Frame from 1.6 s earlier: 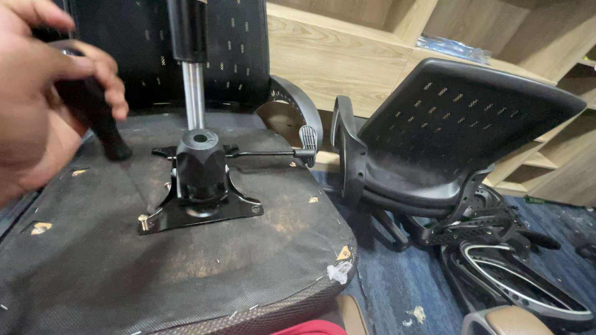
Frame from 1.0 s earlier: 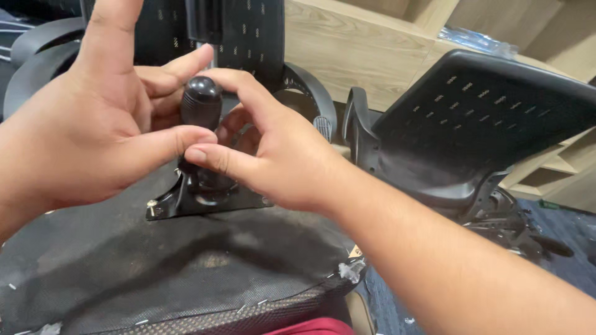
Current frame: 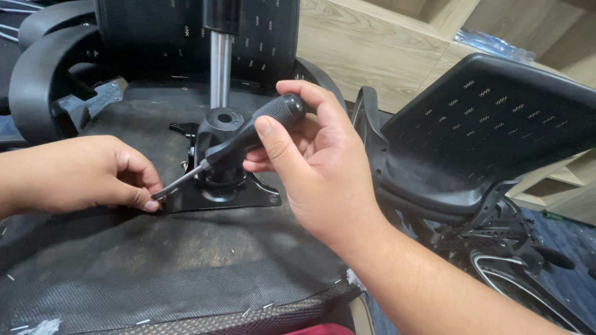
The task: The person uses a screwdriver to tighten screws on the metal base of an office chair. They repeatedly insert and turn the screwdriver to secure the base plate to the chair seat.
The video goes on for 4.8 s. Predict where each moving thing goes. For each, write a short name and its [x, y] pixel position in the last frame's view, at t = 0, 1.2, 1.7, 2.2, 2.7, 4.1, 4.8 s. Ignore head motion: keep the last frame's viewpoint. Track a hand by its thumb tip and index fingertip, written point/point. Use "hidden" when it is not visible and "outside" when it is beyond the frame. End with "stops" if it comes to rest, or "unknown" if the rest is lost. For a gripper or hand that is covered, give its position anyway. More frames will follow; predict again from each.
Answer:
black-handled screwdriver: [231, 149] [141, 108] [146, 115] [131, 129] [149, 116] [155, 110] [186, 121]
left hand: [155, 209]/[150, 206] [156, 209]/[146, 213] [156, 209]/[146, 211] [162, 210]/[152, 210] [164, 211]/[161, 213] [164, 211]/[166, 209] [157, 210]/[156, 209]
right hand: [266, 127]/[275, 90] [79, 24]/outside [92, 49]/[119, 39] [60, 58]/[84, 35] [99, 42]/[126, 37] [136, 53]/[170, 42] [188, 63]/[215, 72]

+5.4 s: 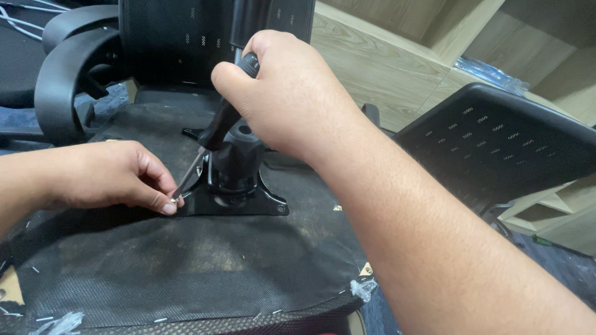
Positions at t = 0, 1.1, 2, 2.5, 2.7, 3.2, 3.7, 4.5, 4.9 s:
black-handled screwdriver: [218, 128] [201, 127] [174, 135] [177, 127] [176, 129] [169, 133] [181, 134] stops
left hand: [173, 210]/[171, 208] [175, 211]/[170, 212] [184, 210]/[179, 212] [182, 208]/[179, 213] [183, 208]/[173, 214] [186, 211]/[183, 213] stops
right hand: [227, 73]/[253, 88] [191, 63]/[218, 70] [114, 53]/[147, 41] [139, 51]/[166, 48] [135, 50]/[173, 43] [119, 49]/[148, 44] [133, 45]/[167, 50] [138, 63]/[168, 53] [141, 67]/[170, 66]

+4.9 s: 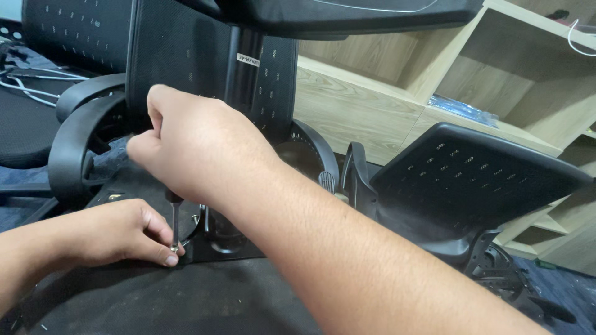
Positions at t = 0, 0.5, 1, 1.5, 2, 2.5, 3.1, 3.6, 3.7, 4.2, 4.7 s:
black-handled screwdriver: [173, 195] [172, 192] [173, 205] [264, 198] [280, 236] [286, 236] [277, 242] [273, 242] stops
right hand: [141, 143]/[165, 137] [141, 138]/[173, 130] [150, 155]/[176, 135] [287, 161]/[290, 150] [310, 209]/[309, 194] [315, 206]/[313, 193] [308, 213]/[307, 203] [304, 217]/[304, 207] stops

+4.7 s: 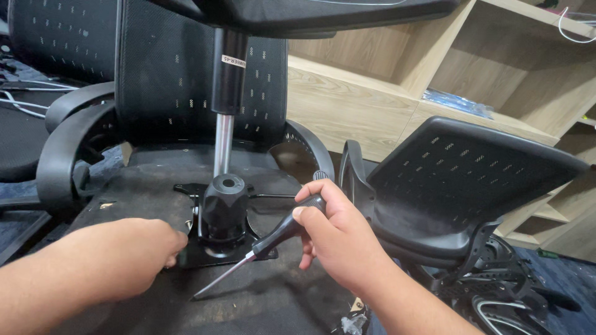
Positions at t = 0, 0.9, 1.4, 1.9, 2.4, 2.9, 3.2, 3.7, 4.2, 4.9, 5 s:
black-handled screwdriver: [264, 245] [267, 216] [268, 216] [271, 214] [272, 212] [271, 233] [265, 246] [264, 251] [265, 253] [311, 204] [315, 201]
brass-coloured screw: hidden [165, 252] [168, 244] [171, 236] [174, 228] [157, 212] [172, 221] [173, 218] [173, 215] stops
left hand: [167, 263]/[164, 263] [171, 268]/[162, 259] [156, 258]/[152, 261] [181, 258]/[158, 256] [165, 223]/[169, 227] [154, 219]/[153, 211] [166, 229]/[164, 222] [169, 225]/[165, 222] [165, 225]/[167, 221] [155, 216]/[161, 210] [156, 216]/[160, 210]
right hand: [296, 212]/[295, 205] [320, 184]/[313, 189] [322, 185]/[314, 191] [325, 183]/[317, 191] [326, 184]/[318, 193] [319, 203]/[314, 211] [308, 210]/[309, 218] [308, 212]/[308, 219] [306, 213]/[307, 220] [355, 190]/[351, 192] [357, 190]/[355, 190]

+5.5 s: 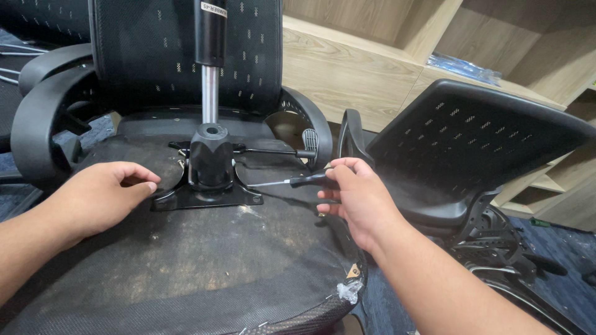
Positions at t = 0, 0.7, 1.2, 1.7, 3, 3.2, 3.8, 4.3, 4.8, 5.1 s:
black-handled screwdriver: [298, 181] [293, 182] [274, 199] [277, 202] [285, 202] [287, 192] [295, 183] [273, 174] [276, 174] [278, 173]
left hand: [151, 188]/[153, 187] [191, 213]/[168, 184] [169, 196]/[166, 192] [160, 192]/[163, 194] [163, 212]/[164, 211] [164, 213]/[162, 211] [165, 202]/[168, 195] [165, 200]/[168, 197] [159, 208]/[167, 208] [161, 213]/[165, 212]
right hand: [331, 170]/[330, 168] [317, 180]/[321, 180] [278, 211]/[283, 203] [282, 216]/[288, 212] [290, 214]/[299, 216] [294, 205]/[302, 210] [291, 206]/[301, 194] [270, 194]/[259, 179] [271, 193]/[265, 192] [274, 192]/[269, 190]

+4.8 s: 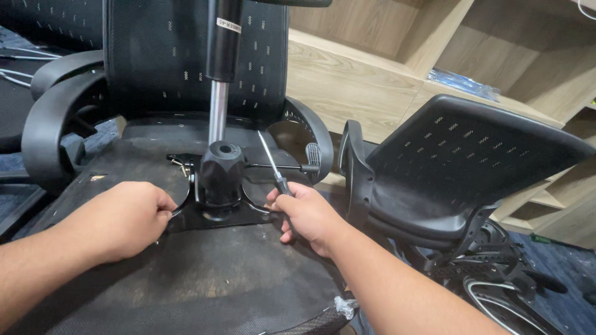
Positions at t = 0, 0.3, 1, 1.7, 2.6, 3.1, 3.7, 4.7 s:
left hand: [164, 215]/[172, 215] [166, 220]/[170, 218] [176, 221]/[164, 222] [185, 217]/[171, 219] [185, 223]/[172, 224] [189, 222]/[170, 225] [192, 223]/[174, 224] [187, 223]/[171, 223]
right hand: [276, 203]/[270, 201] [279, 202]/[273, 200] [273, 204]/[271, 209] [272, 203]/[272, 207] [273, 193]/[275, 181] [268, 203]/[274, 203] [267, 201]/[278, 202] [276, 195]/[281, 191]

